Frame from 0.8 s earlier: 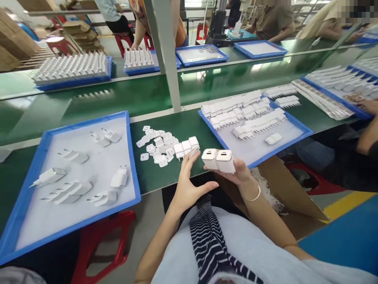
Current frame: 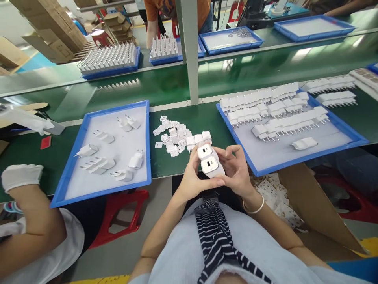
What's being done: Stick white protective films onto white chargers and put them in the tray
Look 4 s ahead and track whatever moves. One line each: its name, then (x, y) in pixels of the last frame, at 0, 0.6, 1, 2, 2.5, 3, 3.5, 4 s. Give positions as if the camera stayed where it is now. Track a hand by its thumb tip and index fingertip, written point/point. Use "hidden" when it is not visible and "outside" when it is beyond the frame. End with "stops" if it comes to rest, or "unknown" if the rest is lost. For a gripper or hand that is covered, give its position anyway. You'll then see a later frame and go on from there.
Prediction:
pair of white chargers: (209, 160) (195, 159) (200, 173) (202, 176) (201, 177) (202, 177) (202, 178) (198, 176)
stack of white films: hidden hidden (203, 156) (198, 159) (197, 160) (198, 160) (198, 160) (195, 159)
white protective film: hidden hidden (208, 154) (208, 170) (206, 171) (207, 170) (207, 170) (204, 170)
left hand: (223, 184)/(211, 144) (210, 164)/(204, 148) (215, 184)/(213, 164) (209, 177)/(211, 162) (209, 177)/(210, 162) (209, 177)/(211, 163) (208, 176)/(211, 163) (211, 177)/(209, 162)
right hand: (215, 174)/(229, 157) (217, 161)/(222, 153) (210, 149)/(213, 149) (205, 166)/(205, 166) (202, 168)/(204, 167) (201, 169)/(205, 167) (201, 168)/(208, 162) (200, 169)/(210, 164)

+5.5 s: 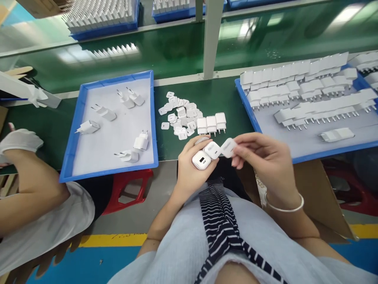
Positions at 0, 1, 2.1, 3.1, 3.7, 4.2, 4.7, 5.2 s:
pair of white chargers: (206, 156) (208, 158) (209, 158) (209, 160) (208, 152) (124, 102) hidden hidden
white protective film: (229, 148) (204, 162) (205, 163) (203, 164) (203, 156) hidden hidden hidden
left hand: (218, 159)/(217, 144) (214, 159)/(212, 143) (211, 158)/(213, 144) (223, 161)/(222, 146) (211, 153)/(215, 139) (161, 100)/(154, 96) unknown
right hand: (233, 146)/(232, 144) (210, 161)/(203, 155) (205, 163)/(213, 149) (217, 155)/(219, 152) (214, 162)/(220, 140) (227, 159)/(226, 147) (245, 157)/(240, 151) (306, 121)/(328, 112)

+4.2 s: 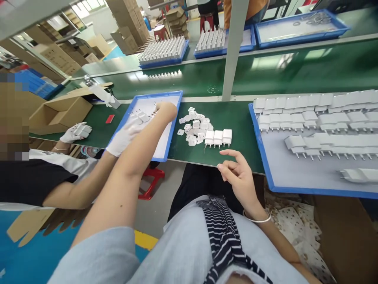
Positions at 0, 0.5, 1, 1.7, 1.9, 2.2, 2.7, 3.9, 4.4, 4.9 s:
pair of white chargers: (157, 109) hidden hidden (141, 113) stops
pair of white chargers: (298, 144) (298, 144) (298, 144) (289, 138) (282, 137) (283, 140) (266, 140) (215, 149) (216, 173) (216, 163)
white protective film: hidden hidden hidden hidden hidden hidden hidden hidden (222, 153) (236, 149)
right hand: (217, 164)/(220, 155) (237, 169)/(236, 163) (321, 152)/(352, 147) (284, 146)/(291, 131) (278, 140)/(284, 130) (274, 139)/(298, 137) (249, 146)/(275, 132) (235, 159)/(232, 147) (222, 149)/(220, 153) (239, 151)/(240, 153)

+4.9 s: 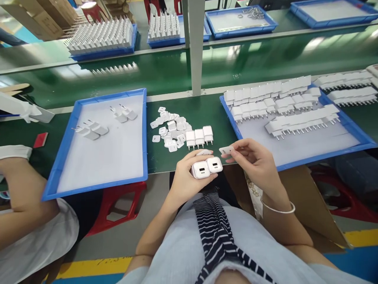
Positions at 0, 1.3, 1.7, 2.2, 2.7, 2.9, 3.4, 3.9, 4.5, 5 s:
white protective film: (226, 150) (222, 155) (218, 162) (213, 168) stops
right hand: (230, 152)/(231, 153) (226, 156)/(227, 160) (222, 162)/(217, 154) (218, 167)/(214, 161) (218, 169)/(215, 162) (216, 169)/(214, 162) (214, 170)/(211, 163) (216, 169)/(213, 162) (216, 169)/(212, 163) (213, 170)/(212, 164)

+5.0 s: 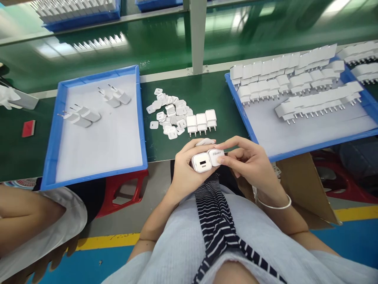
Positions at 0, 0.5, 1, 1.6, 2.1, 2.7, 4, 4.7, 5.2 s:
pair of white chargers: (208, 160) (209, 165) (208, 169) (211, 168) (208, 166) (201, 154) (207, 156) stops
stack of white films: (205, 142) (206, 147) (208, 148) (210, 148) (207, 146) (198, 135) (203, 138) (203, 138) (206, 139)
white protective film: (217, 157) (217, 163) (219, 167) (221, 167) (217, 163) hidden (215, 149) (216, 149) (218, 153)
white protective film: hidden hidden (211, 147) (214, 147) (225, 141) (213, 151) (206, 158) stops
left hand: (221, 163)/(219, 147) (219, 169)/(221, 154) (220, 176)/(223, 161) (224, 178)/(225, 160) (221, 171)/(221, 155) (211, 151)/(211, 139) (215, 155)/(215, 143) (215, 154)/(216, 142) (223, 160)/(221, 145)
right hand: (216, 159)/(216, 152) (215, 149)/(220, 149) (212, 143)/(208, 146) (218, 149)/(210, 146) (231, 140)/(229, 140) (219, 153)/(220, 144) (208, 161)/(211, 146) (206, 162)/(211, 148) (213, 153)/(213, 141)

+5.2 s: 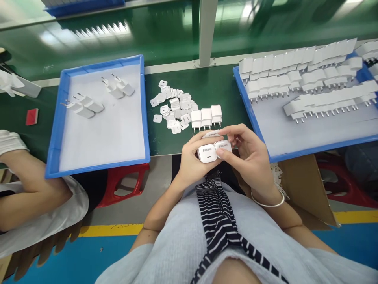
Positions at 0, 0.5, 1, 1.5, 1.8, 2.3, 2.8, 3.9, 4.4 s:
pair of white chargers: (214, 151) (213, 152) (137, 141) (129, 143) (124, 145) (116, 148) stops
white charger: hidden (293, 109) (293, 109) (299, 100) (288, 104) (283, 104) (274, 113) (201, 147) (211, 152)
white charger: hidden (302, 108) (302, 108) (311, 99) (299, 103) (291, 102) (287, 119) (244, 153) (224, 140)
stack of white films: (211, 134) (210, 134) (178, 124) (153, 117) (140, 113) (197, 135) (204, 131) (210, 117) (214, 124)
left hand: (228, 156)/(226, 141) (230, 160)/(226, 141) (140, 142)/(144, 142) unknown
right hand: (218, 149)/(219, 136) (213, 156)/(216, 140) (255, 126)/(246, 125) (285, 107)/(302, 95) (278, 110)/(304, 100) (273, 109)/(290, 96) (281, 111)/(271, 108) (230, 164)/(233, 143) (231, 149)/(227, 133)

